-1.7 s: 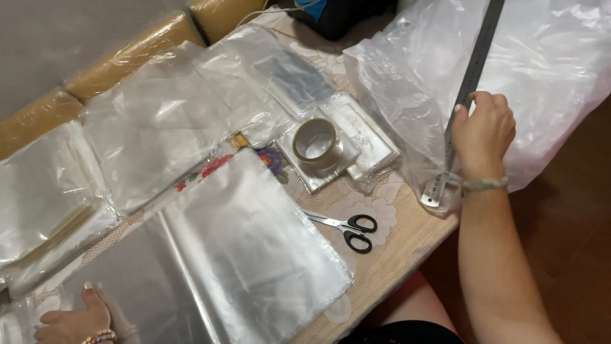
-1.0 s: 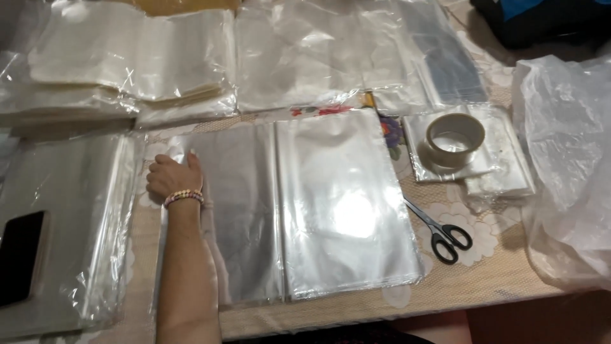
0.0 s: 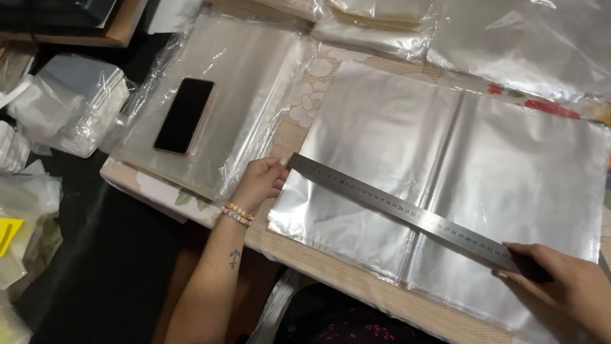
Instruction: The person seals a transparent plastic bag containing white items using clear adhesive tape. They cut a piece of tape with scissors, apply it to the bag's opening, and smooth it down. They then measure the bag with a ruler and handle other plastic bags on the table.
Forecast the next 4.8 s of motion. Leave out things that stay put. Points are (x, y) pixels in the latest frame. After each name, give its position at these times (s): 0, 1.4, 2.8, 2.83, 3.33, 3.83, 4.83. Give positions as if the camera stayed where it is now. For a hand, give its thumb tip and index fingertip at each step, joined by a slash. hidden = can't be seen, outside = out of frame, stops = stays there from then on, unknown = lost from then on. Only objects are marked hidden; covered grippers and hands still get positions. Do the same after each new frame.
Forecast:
long steel ruler: (428, 221) (459, 247) (434, 242) (434, 242) (427, 243) (479, 246) (492, 265)
left hand: (288, 165)/(296, 165) (295, 179)/(292, 168) (273, 172)/(274, 161) (273, 172)/(273, 161) (267, 169)/(269, 160) (276, 165)/(277, 161) (374, 128)/(371, 105)
right hand: (504, 280)/(510, 248) (547, 307)/(549, 277) outside outside outside (607, 304)/outside outside

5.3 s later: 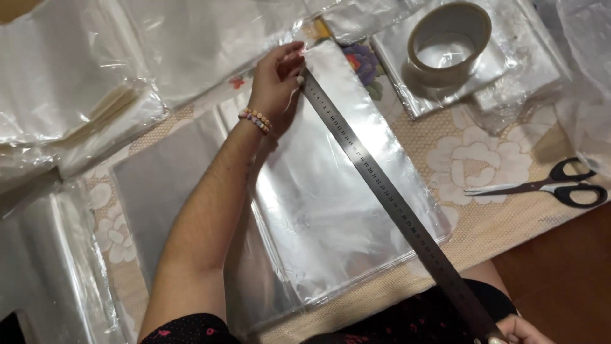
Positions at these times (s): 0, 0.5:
left hand: (300, 81)/(304, 45) (314, 71)/(308, 49)

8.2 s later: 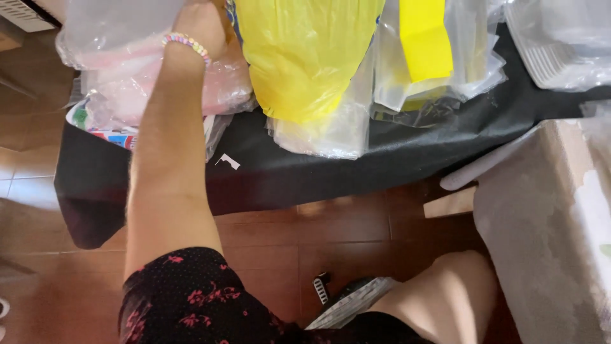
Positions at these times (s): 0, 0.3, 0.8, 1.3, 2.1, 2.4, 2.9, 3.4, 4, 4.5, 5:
pack of clear plastic bags with small label: (138, 33) (131, 19) (126, 43) (163, 82) (163, 158) (366, 177) outside outside outside outside outside
left hand: (218, 32)/(218, 41) (200, 16)/(209, 29) (178, 69)/(169, 61) (106, 189)/(135, 160) (159, 206)/(166, 184) (285, 235)/(309, 213) (478, 280)/(502, 274) outside outside outside outside

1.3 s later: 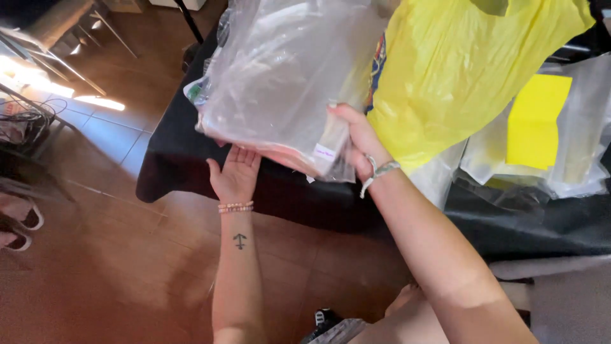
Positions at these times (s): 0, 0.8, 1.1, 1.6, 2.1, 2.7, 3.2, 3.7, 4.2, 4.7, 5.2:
pack of clear plastic bags with small label: (286, 86) (279, 150) (473, 233) outside outside outside outside outside outside outside outside
left hand: (203, 156)/(233, 140) (252, 187)/(262, 171) (375, 256)/(398, 244) outside outside outside outside outside outside outside outside
right hand: (327, 105)/(321, 110) (369, 212)/(363, 168) outside/(504, 318) outside outside outside outside outside outside outside outside

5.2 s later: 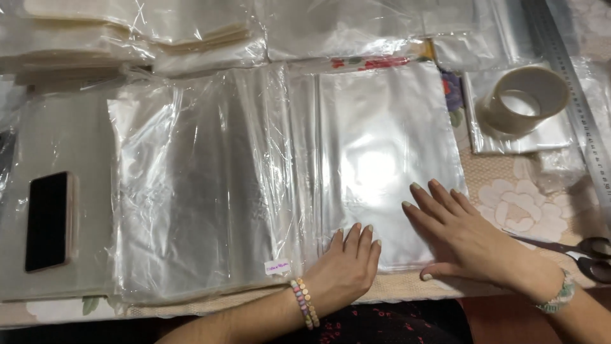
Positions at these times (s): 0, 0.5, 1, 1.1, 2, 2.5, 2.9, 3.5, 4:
pack of clear plastic bags with small label: (202, 183) (202, 183) (202, 183) (202, 183) (209, 178) (207, 181) (214, 181) (172, 190) (193, 185)
left hand: (364, 268)/(379, 241) (366, 267)/(384, 259) (197, 132)/(184, 106) (184, 119)/(176, 95) (170, 92)/(160, 76) (205, 102)/(213, 95) (203, 97)/(209, 95) (138, 121)/(131, 131) (131, 186)/(120, 176)
right hand: (417, 274)/(404, 203) (473, 271)/(448, 252) (287, 125)/(270, 103) (248, 90)/(237, 68) (188, 89)/(195, 82) (217, 83)/(205, 76) (225, 73)/(222, 73) (198, 79)/(163, 94) (270, 75)/(283, 53)

